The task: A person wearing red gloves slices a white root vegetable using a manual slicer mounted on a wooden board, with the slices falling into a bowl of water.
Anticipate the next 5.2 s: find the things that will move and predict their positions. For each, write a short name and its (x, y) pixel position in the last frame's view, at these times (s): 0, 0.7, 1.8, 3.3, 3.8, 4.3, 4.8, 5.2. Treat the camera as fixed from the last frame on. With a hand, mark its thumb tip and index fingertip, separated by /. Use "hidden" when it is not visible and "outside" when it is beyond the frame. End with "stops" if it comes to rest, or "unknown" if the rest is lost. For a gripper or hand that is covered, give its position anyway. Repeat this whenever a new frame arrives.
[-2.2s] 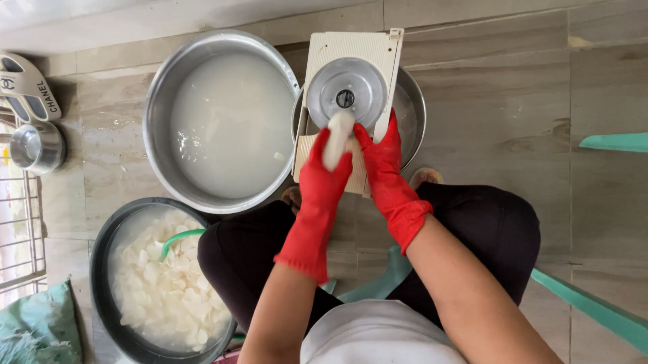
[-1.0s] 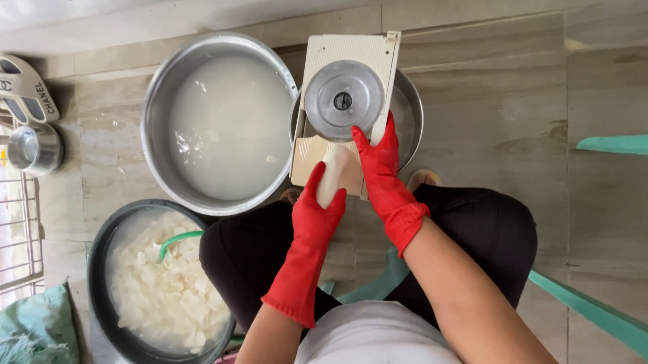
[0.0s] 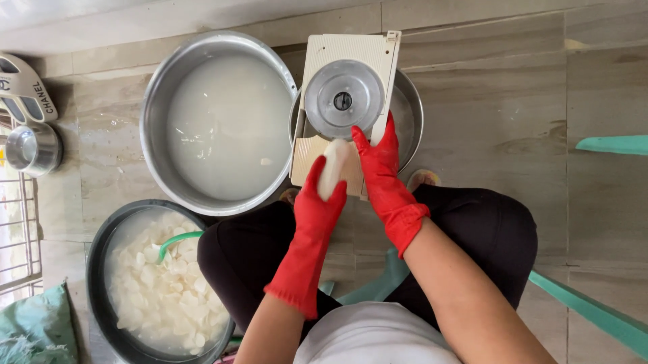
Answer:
peeled white root vegetable: (331, 169) (335, 138) (331, 173) (336, 150) (337, 141) (335, 136) (335, 165) (339, 168)
left hand: (345, 182)/(319, 157) (351, 150)/(323, 127) (344, 185)/(319, 162) (347, 158)/(324, 140) (348, 146)/(324, 131) (346, 142)/(324, 126) (353, 180)/(321, 148) (349, 194)/(336, 159)

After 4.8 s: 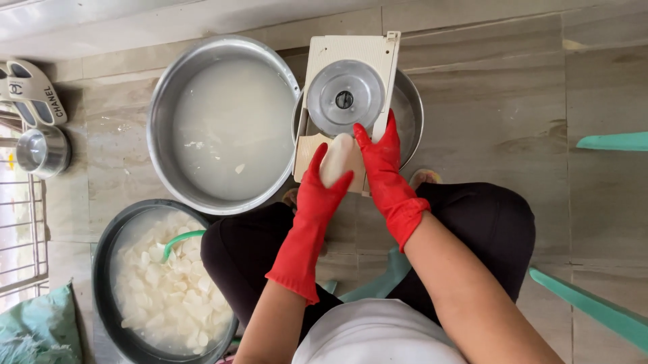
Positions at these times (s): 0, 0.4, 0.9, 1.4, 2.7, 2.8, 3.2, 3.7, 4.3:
peeled white root vegetable: (337, 161) (341, 164) (342, 152) (340, 164) (341, 132) (337, 161) (342, 141) (342, 153) (339, 171)
left hand: (354, 175)/(323, 144) (351, 189)/(338, 155) (350, 172)/(337, 140) (346, 185)/(335, 155) (352, 147)/(335, 118) (346, 179)/(333, 151) (352, 157)/(338, 128) (351, 172)/(337, 141) (347, 188)/(334, 160)

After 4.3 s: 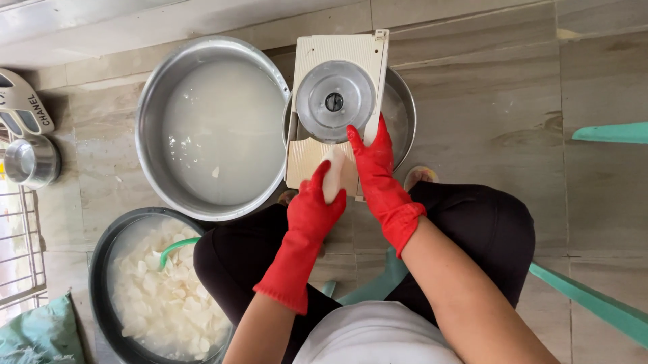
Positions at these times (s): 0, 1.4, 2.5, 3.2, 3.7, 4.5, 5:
peeled white root vegetable: (333, 176) (333, 168) (334, 130) (333, 172) (332, 165) (335, 164) (335, 171)
left hand: (341, 192)/(327, 164) (346, 182)/(328, 155) (349, 141)/(327, 116) (344, 185)/(327, 158) (343, 177)/(325, 150) (347, 176)/(329, 149) (345, 182)/(328, 157)

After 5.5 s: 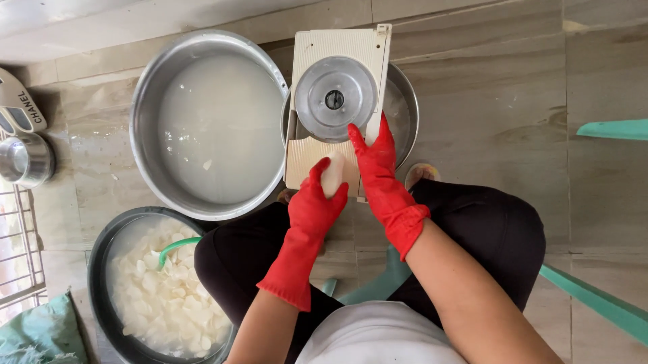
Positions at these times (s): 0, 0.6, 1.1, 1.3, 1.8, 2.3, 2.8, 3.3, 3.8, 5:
peeled white root vegetable: (332, 175) (336, 137) (335, 126) (333, 165) (333, 175) (338, 117) (331, 149) (333, 141) (336, 131) (334, 162)
left hand: (345, 187)/(326, 161) (351, 146)/(329, 125) (354, 131)/(329, 113) (348, 172)/(327, 148) (347, 183)/(327, 159) (348, 121)/(333, 107) (341, 153)/(329, 146) (346, 142)/(330, 139) (352, 133)/(333, 130) (346, 162)/(331, 158)

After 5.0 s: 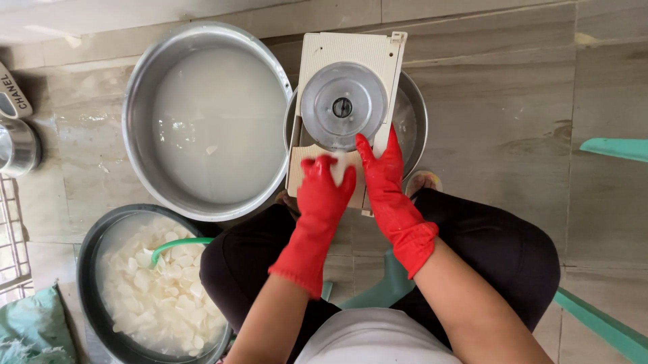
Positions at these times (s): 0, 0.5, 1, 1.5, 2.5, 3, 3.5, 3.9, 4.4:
peeled white root vegetable: (338, 170) (338, 174) (338, 173) (338, 165) (340, 142) (351, 139) (345, 159) hidden hidden
left hand: (351, 171)/(335, 166) (349, 176)/(332, 174) (349, 175)/(330, 170) (350, 167)/(332, 163) (354, 139)/(335, 141) (341, 123)/(337, 97) (328, 143)/(325, 122) (326, 157)/(322, 136) (327, 147)/(324, 123)

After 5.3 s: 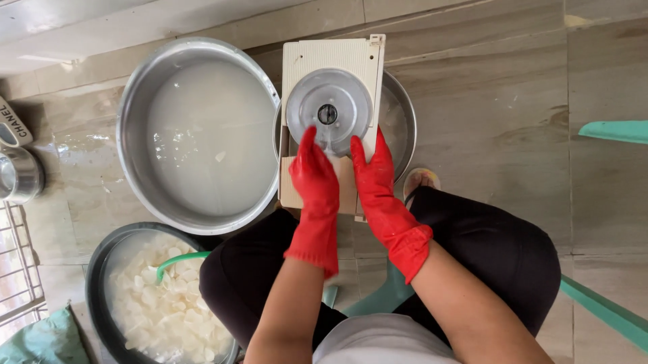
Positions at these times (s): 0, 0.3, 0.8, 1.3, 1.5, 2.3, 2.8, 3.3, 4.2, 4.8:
peeled white root vegetable: hidden (336, 163) (336, 150) (336, 136) (336, 131) (335, 152) (336, 158) (337, 163) (334, 146) (332, 135)
left hand: (315, 150)/(312, 129) (317, 146)/(315, 126) (313, 156)/(308, 131) (315, 155)/(311, 134) (314, 107)/(310, 84) (315, 129)/(312, 110) (328, 116)/(321, 91) (317, 143)/(303, 119) (311, 149)/(298, 126) (306, 111)/(290, 82)
right hand: (350, 132)/(372, 118) (348, 132)/(372, 117) (349, 134)/(372, 119) (342, 136)/(371, 117) (344, 133)/(369, 117) (343, 134)/(370, 117) (341, 135)/(370, 118) (337, 137)/(369, 118) (343, 135)/(370, 117) (344, 135)/(369, 117)

